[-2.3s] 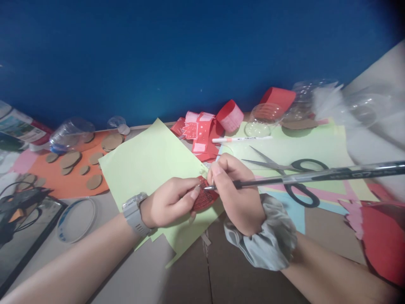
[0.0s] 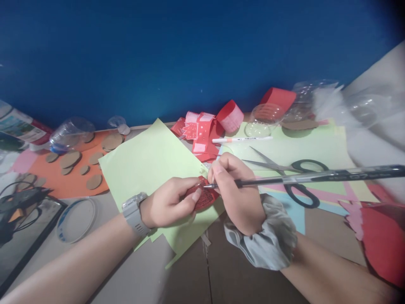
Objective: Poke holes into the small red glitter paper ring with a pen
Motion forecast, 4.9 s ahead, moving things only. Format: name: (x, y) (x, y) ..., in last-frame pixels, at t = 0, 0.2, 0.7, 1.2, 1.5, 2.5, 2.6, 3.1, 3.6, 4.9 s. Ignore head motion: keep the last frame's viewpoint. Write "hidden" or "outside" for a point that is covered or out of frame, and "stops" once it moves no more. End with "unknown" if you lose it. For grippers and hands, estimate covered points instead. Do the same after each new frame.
black pen: (300, 179) (298, 179) (296, 177) (294, 179) (293, 177) (297, 174) (297, 172) (295, 171) (293, 176) (294, 173)

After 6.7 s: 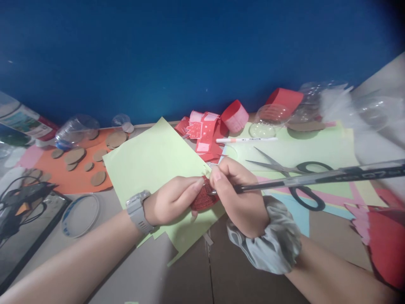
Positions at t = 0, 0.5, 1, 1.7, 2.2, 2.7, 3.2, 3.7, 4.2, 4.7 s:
black pen: (304, 180) (295, 182) (302, 179) (305, 181) (303, 179) (303, 179) (303, 180) (302, 179) (306, 175) (303, 178)

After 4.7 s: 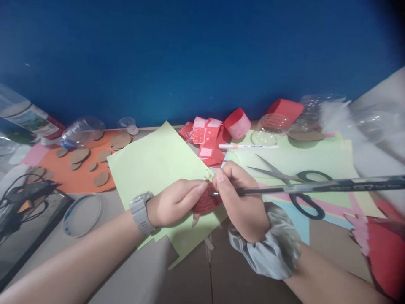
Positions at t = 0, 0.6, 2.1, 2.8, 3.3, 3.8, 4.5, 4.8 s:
black pen: (305, 187) (302, 196) (291, 195) (288, 194) (285, 194) (286, 190) (288, 192) (290, 192)

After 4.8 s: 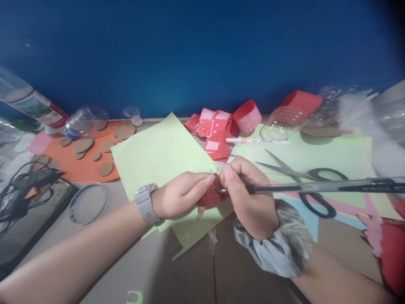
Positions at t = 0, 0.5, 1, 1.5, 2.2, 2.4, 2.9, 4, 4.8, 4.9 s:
black pen: (309, 187) (310, 193) (305, 192) (305, 192) (305, 193) (304, 192) (302, 193) (304, 193) (311, 191) (313, 191)

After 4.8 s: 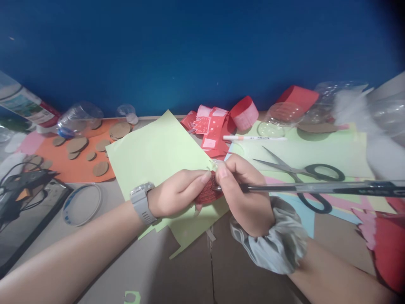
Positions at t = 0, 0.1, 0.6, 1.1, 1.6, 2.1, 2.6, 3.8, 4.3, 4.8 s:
black pen: (307, 187) (309, 188) (320, 188) (312, 187) (311, 188) (309, 186) (306, 186) (303, 184) (300, 192) (300, 188)

